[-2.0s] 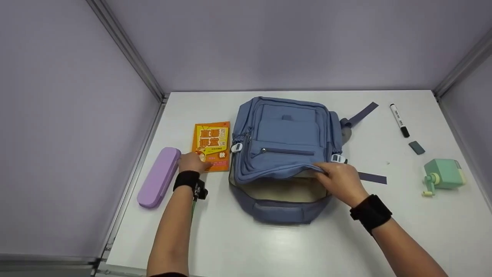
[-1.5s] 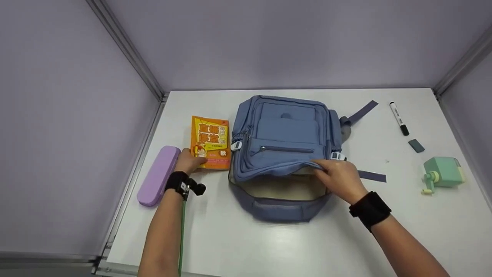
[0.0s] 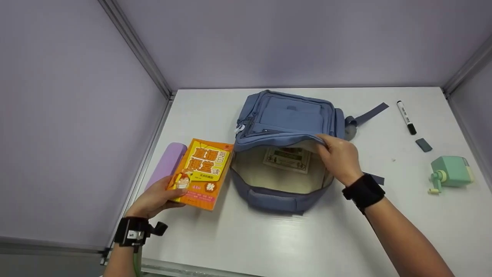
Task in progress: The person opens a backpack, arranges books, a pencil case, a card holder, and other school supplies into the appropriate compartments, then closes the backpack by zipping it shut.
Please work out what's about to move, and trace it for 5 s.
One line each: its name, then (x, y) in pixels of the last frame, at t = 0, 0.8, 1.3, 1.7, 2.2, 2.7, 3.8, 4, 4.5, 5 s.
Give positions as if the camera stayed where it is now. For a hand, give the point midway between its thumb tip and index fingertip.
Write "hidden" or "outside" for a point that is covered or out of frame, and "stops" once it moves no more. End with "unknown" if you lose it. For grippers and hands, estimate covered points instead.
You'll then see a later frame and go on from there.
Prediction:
orange book: (201, 174) (255, 186) (282, 169) (291, 164) (292, 161) (291, 163) hidden hidden hidden hidden
left hand: (189, 184) (237, 189) (270, 168) (278, 154) (277, 156) (278, 160) (280, 168) (281, 174) (281, 184) (290, 186)
right hand: (316, 139) (315, 139) (315, 141) (315, 142) (315, 143) (314, 144) (322, 164) (321, 170) (320, 181) (318, 181)

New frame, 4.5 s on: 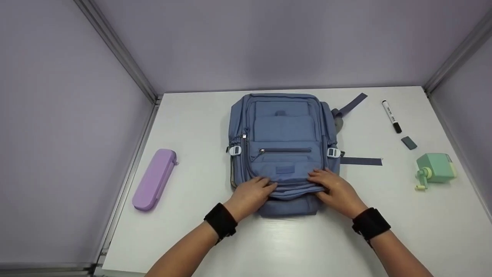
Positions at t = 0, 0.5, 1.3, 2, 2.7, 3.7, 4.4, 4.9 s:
left hand: (274, 187) (283, 189) (305, 188) (303, 186) stops
right hand: (312, 183) (310, 183) (340, 148) (336, 147) (338, 150) (344, 168) (342, 180) (337, 189)

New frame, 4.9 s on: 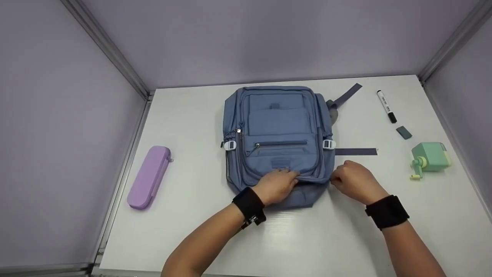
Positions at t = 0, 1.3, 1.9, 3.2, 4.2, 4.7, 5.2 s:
left hand: (298, 175) (312, 175) (314, 175) (294, 182) (291, 185) (292, 185) (286, 178)
right hand: (333, 181) (331, 179) (330, 185) (317, 190) (297, 196) (287, 198) (287, 200)

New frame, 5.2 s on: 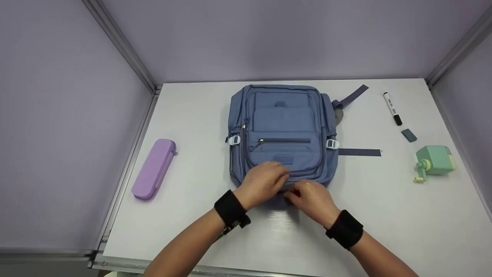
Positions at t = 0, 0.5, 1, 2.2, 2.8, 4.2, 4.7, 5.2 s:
left hand: (289, 175) (287, 203) (282, 202) (275, 193) (267, 194) (259, 191) (255, 190) (246, 188)
right hand: (289, 196) (287, 199) (289, 193) (292, 184) (292, 184) (270, 187) stops

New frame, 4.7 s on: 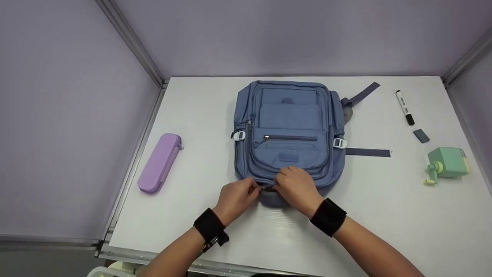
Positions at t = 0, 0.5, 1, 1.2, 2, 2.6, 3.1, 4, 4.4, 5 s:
left hand: (259, 187) (249, 184) (238, 178) (237, 177) (237, 175) (232, 164) (232, 152) (232, 139) (232, 134) (233, 133)
right hand: (276, 183) (276, 183) (277, 184) (277, 184) (256, 176) stops

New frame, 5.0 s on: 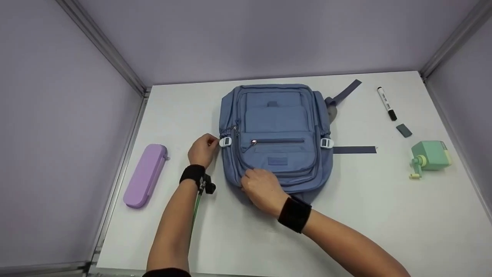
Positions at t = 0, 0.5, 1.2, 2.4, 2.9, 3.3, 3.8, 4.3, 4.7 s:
left hand: (220, 140) (217, 137) (234, 130) (233, 127) (233, 128) (232, 131) (234, 138) (234, 145) (232, 145)
right hand: (245, 184) (245, 187) (264, 169) (241, 139) stops

